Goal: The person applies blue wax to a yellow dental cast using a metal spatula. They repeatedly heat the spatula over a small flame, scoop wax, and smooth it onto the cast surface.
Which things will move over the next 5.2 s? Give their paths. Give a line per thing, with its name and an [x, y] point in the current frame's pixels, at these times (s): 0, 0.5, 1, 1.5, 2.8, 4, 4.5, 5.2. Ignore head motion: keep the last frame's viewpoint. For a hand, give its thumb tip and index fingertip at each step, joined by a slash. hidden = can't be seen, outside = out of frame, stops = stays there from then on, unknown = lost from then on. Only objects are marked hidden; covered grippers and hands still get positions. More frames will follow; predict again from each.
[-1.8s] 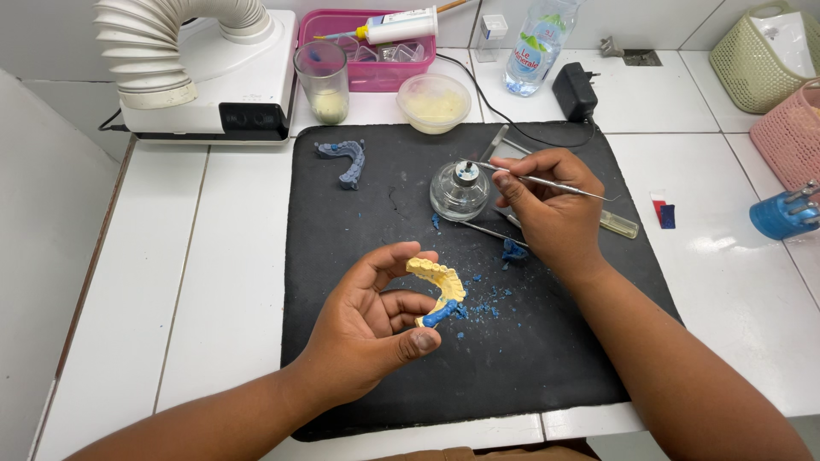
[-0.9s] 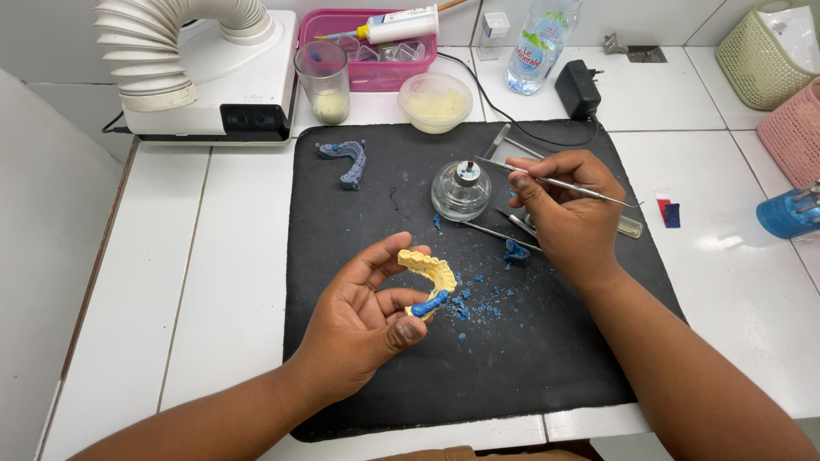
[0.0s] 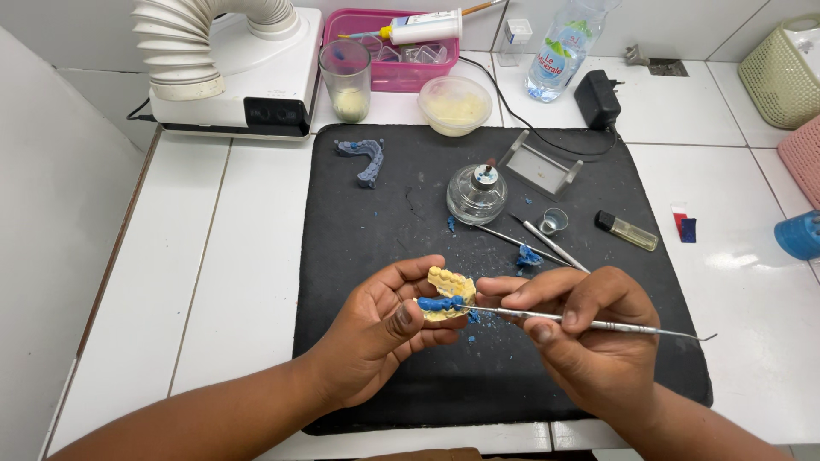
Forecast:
yellow dental cast: [447, 295] [448, 299] [451, 302] [452, 302] [454, 304] [456, 306] [456, 305] [463, 304]
metal wax spatula: [587, 324] [591, 331] [594, 334] [596, 334] [599, 337] [598, 343] [601, 344] [613, 279]
left hand: [413, 296]/[442, 263] [416, 303]/[442, 267] [418, 307]/[445, 268] [418, 308]/[447, 269] [420, 309]/[448, 271] [417, 313]/[451, 271] [417, 313]/[451, 271] [436, 341]/[443, 263]
right hand: [539, 324]/[568, 318] [537, 329]/[568, 324] [537, 332]/[568, 326] [539, 334]/[569, 328] [540, 337]/[574, 332] [541, 345]/[574, 340] [541, 345]/[575, 343] [590, 276]/[599, 263]

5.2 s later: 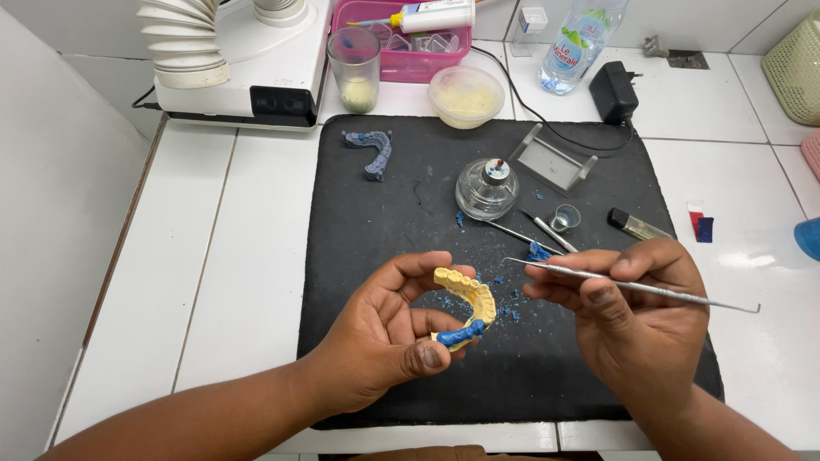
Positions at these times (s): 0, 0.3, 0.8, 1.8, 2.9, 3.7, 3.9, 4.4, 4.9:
yellow dental cast: [470, 306] [454, 281] [444, 272] [450, 277] stops
metal wax spatula: [629, 284] [579, 259] [576, 247] [578, 248] [584, 184] [590, 184] [594, 208] [565, 248] [559, 251]
left hand: [441, 344]/[450, 262] [428, 318]/[432, 239] [423, 304]/[421, 231] [429, 309]/[430, 236] stops
right hand: [604, 280]/[615, 266] [542, 267]/[557, 263] [535, 262]/[550, 259] [540, 260]/[554, 256] [553, 169]/[566, 170] [569, 172]/[578, 174] [572, 204]/[587, 198] [526, 264]/[539, 259] [522, 268]/[533, 263]

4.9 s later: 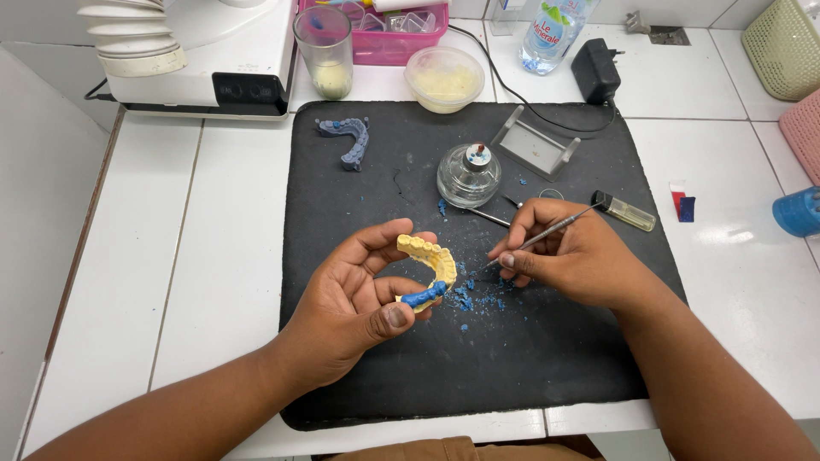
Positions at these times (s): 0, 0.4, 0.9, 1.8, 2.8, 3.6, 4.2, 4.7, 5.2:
metal wax spatula: [541, 236] [541, 235] [538, 235] [550, 232] [568, 160] [613, 195] [629, 194] [630, 180] [573, 169]
right hand: [504, 255]/[515, 249] [504, 253]/[516, 246] [503, 254]/[515, 247] [519, 245]/[529, 238] [546, 149]/[549, 146] [578, 208]/[581, 196] [590, 206]/[596, 194] [588, 180]/[595, 172] [535, 159]/[537, 152]

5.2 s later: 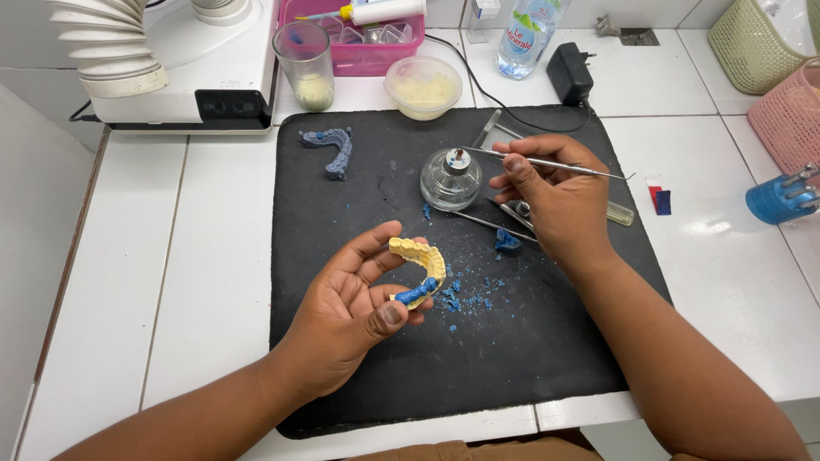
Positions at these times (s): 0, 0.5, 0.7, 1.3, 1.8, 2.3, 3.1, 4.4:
yellow dental cast: [422, 271] [417, 270] [415, 269] [415, 289] [418, 291] [421, 292] [422, 293] [416, 288]
metal wax spatula: [548, 164] [554, 166] [560, 220] [555, 308] [562, 317] [567, 320] [566, 321] [617, 274]
left hand: [401, 301]/[399, 229] [395, 294]/[397, 230] [383, 288]/[398, 232] [374, 292]/[410, 258] [380, 297]/[412, 259] [380, 300]/[416, 260] [379, 301]/[416, 262] [374, 294]/[410, 256]
right hand: [511, 156]/[513, 149] [520, 159]/[521, 149] [535, 218]/[538, 208] [507, 312]/[519, 294] [506, 321]/[518, 303] [508, 323]/[522, 308] [508, 328]/[521, 316] [592, 290]/[597, 267]

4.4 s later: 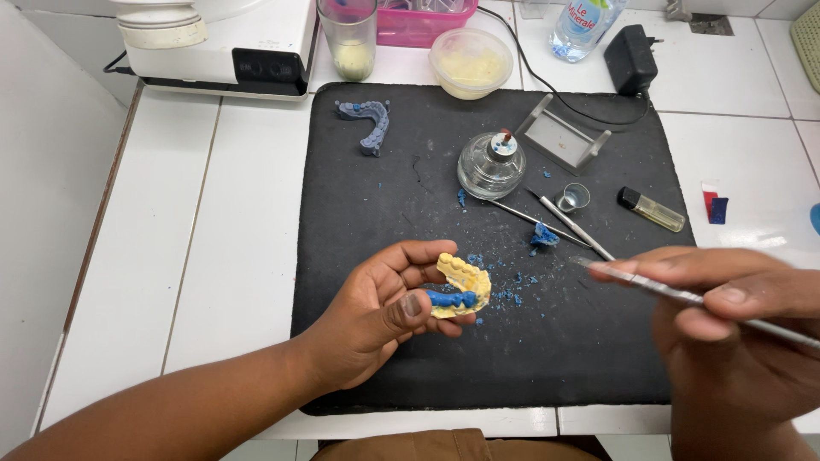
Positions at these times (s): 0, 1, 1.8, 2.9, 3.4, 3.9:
yellow dental cast: [461, 287] [447, 269] [444, 264] [442, 263] [447, 267] [449, 265]
metal wax spatula: [711, 305] [557, 266] [525, 289] [537, 282] [549, 281] [547, 277]
lump of blue wax: [545, 236] [525, 275] [498, 299] [501, 286] [511, 304] [510, 297]
left hand: [421, 292]/[452, 250] [413, 281]/[436, 228] [414, 274]/[433, 225] [411, 277]/[427, 224] [416, 274]/[435, 227] [417, 278]/[434, 226]
right hand: [676, 318]/[687, 294] [534, 296]/[544, 277] [520, 306]/[522, 303] [513, 298]/[530, 295] [525, 304]/[544, 299] [527, 294]/[543, 293]

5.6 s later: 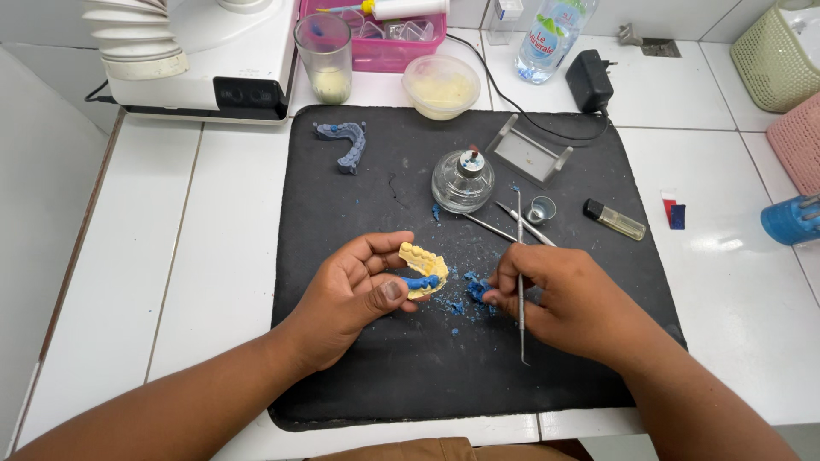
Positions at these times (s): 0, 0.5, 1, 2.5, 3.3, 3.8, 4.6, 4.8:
metal wax spatula: [521, 275] [572, 224] [533, 214] [536, 216] [537, 217] [538, 216] [573, 201] [583, 197]
left hand: [403, 278]/[411, 239] [401, 288]/[407, 233] [405, 297]/[405, 235] [400, 290]/[403, 234] stops
right hand: [491, 305]/[514, 291] [550, 214]/[540, 208] [518, 214]/[505, 197] [516, 215]/[508, 192] [515, 214]/[507, 191] [515, 215]/[508, 192] [548, 200]/[538, 183] [569, 195]/[554, 208]

